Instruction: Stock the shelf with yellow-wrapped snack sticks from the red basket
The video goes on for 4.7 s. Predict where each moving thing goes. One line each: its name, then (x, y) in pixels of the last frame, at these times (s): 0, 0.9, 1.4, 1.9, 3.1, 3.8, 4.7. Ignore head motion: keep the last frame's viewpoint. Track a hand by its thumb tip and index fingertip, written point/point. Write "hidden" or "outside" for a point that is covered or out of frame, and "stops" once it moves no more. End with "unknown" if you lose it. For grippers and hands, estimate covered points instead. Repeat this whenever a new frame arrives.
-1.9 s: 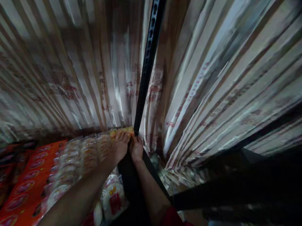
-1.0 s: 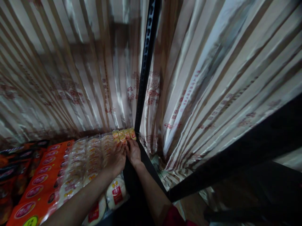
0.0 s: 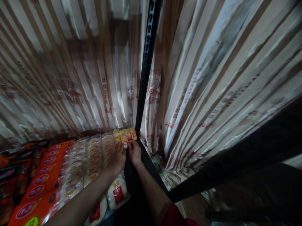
left hand: (122, 156)/(125, 149) (121, 153)/(123, 144) (116, 143)/(119, 137) (116, 140)/(121, 134) (121, 151)/(122, 153) (123, 152)/(125, 152) outside
right hand: (130, 144)/(128, 144) (124, 153)/(126, 141) (123, 151)/(126, 140) (123, 150)/(126, 139) (124, 151)/(125, 142) (126, 150)/(124, 143) (124, 219)/(118, 208)

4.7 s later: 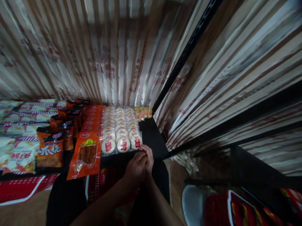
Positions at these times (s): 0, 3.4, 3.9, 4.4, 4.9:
yellow-wrapped snack stick: hidden hidden (119, 178) (130, 179) (134, 178)

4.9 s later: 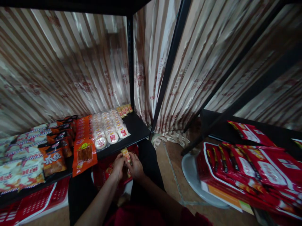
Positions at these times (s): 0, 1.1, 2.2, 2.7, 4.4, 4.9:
yellow-wrapped snack stick: (126, 156) (134, 141) (134, 118) (132, 113) (129, 110) (129, 111)
left hand: (127, 159)/(126, 154) (136, 143)/(133, 139) (134, 121)/(134, 119) (133, 116)/(134, 115) unknown
right hand: (127, 162)/(128, 153) (135, 147)/(136, 140) (136, 123)/(136, 117) (134, 117)/(135, 112) (132, 115)/(130, 111) (133, 119)/(131, 114)

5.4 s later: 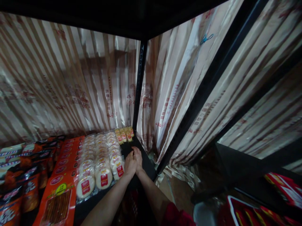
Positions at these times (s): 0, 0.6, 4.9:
left hand: (134, 157)/(133, 152) (138, 174)/(136, 169) outside/(109, 216)
right hand: (134, 155)/(131, 148) (137, 171)/(133, 164) (121, 216)/(115, 209)

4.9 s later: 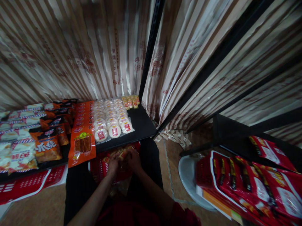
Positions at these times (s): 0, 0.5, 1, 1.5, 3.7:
yellow-wrapped snack stick: (123, 154) (126, 154) (131, 152) (135, 148) (142, 127)
left hand: (120, 159)/(121, 154) (124, 156)/(124, 154) (132, 157)/(130, 152) unknown
right hand: (130, 154)/(125, 151) (133, 152)/(128, 150) (136, 149)/(132, 148) (139, 148)/(136, 144) (142, 132)/(144, 126)

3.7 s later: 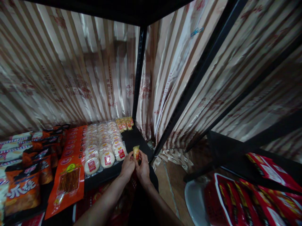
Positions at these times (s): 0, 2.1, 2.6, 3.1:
yellow-wrapped snack stick: (136, 153) (130, 133) (126, 130) (123, 128)
right hand: (136, 158)/(138, 151) (131, 140)/(131, 135) unknown

